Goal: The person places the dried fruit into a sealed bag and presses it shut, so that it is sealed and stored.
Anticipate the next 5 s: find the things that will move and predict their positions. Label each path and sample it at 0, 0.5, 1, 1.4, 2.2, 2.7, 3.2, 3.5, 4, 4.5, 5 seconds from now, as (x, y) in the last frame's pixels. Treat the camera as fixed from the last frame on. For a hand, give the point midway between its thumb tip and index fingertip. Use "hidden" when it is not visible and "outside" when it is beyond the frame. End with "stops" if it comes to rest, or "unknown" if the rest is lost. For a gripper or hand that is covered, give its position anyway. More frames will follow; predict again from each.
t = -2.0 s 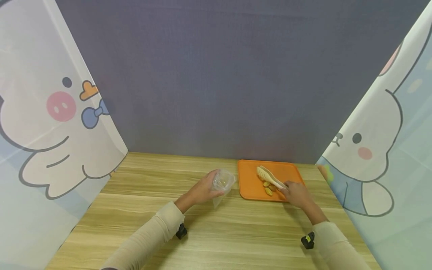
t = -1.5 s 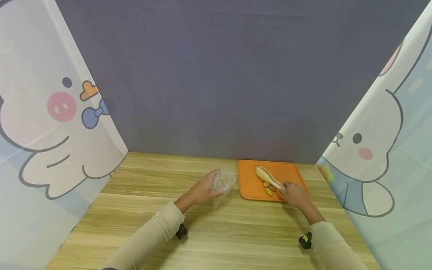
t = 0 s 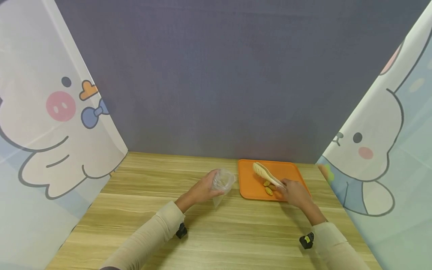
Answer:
cream plastic tongs: (267, 175) (262, 173) (256, 172) (249, 172) (239, 173) (248, 170) (257, 171) (261, 173) (267, 177) (269, 181) (271, 182)
right hand: (280, 190) (276, 188) (270, 187) (264, 186) (254, 188) (261, 186) (271, 187) (276, 188) (282, 192) (283, 195) (286, 197)

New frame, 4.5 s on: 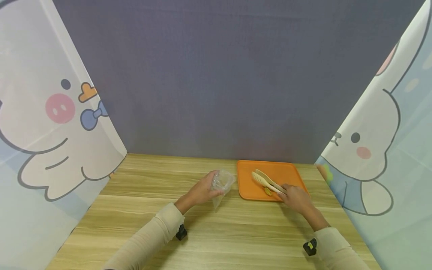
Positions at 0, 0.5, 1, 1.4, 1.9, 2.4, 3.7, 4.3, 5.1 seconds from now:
cream plastic tongs: (268, 181) (270, 182) (271, 183) (271, 183) (270, 180) (265, 178) (244, 174) (239, 174) (259, 175)
right hand: (282, 196) (285, 197) (285, 195) (285, 195) (284, 193) (280, 191) (259, 188) (254, 189) (273, 188)

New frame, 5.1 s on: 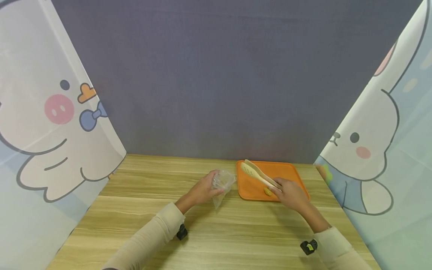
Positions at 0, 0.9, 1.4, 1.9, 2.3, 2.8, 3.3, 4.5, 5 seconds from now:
cream plastic tongs: (259, 175) (272, 187) (275, 190) (277, 191) (278, 192) (277, 194) (276, 190) (261, 178) (252, 176)
right hand: (273, 188) (287, 201) (290, 206) (291, 207) (293, 207) (293, 209) (292, 205) (275, 191) (266, 190)

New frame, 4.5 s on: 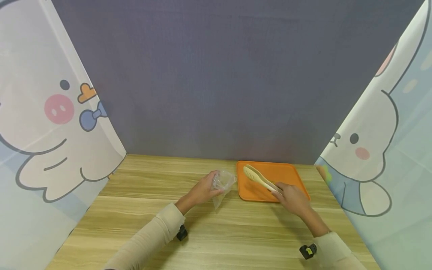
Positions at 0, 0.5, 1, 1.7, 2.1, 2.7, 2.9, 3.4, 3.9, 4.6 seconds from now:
cream plastic tongs: (261, 178) (252, 177) (243, 175) (240, 174) (246, 173) (260, 173) (265, 174) (273, 177) (279, 180) (280, 182)
right hand: (275, 192) (265, 190) (257, 190) (254, 188) (259, 188) (273, 188) (278, 188) (287, 192) (293, 196) (294, 197)

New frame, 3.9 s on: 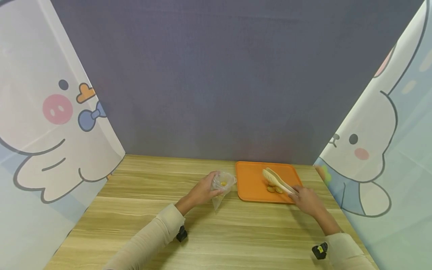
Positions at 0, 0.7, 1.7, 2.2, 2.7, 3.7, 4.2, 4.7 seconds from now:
cream plastic tongs: (279, 181) (280, 183) (280, 182) (277, 181) (273, 180) (259, 176) (253, 174) (245, 174)
right hand: (293, 196) (294, 198) (294, 197) (292, 196) (287, 195) (274, 191) (267, 189) (259, 189)

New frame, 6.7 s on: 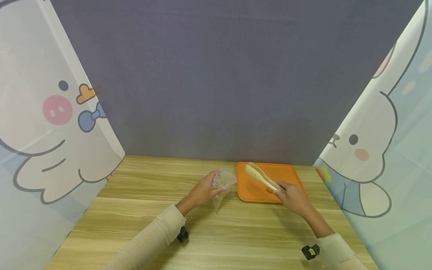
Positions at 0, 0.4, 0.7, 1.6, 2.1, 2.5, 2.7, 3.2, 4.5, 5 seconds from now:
cream plastic tongs: (263, 177) (270, 181) (272, 183) (278, 190) (278, 189) (278, 189) (278, 189) (277, 187) (269, 181) (265, 179)
right hand: (276, 192) (284, 196) (287, 198) (293, 204) (293, 204) (293, 204) (293, 205) (291, 203) (284, 195) (279, 192)

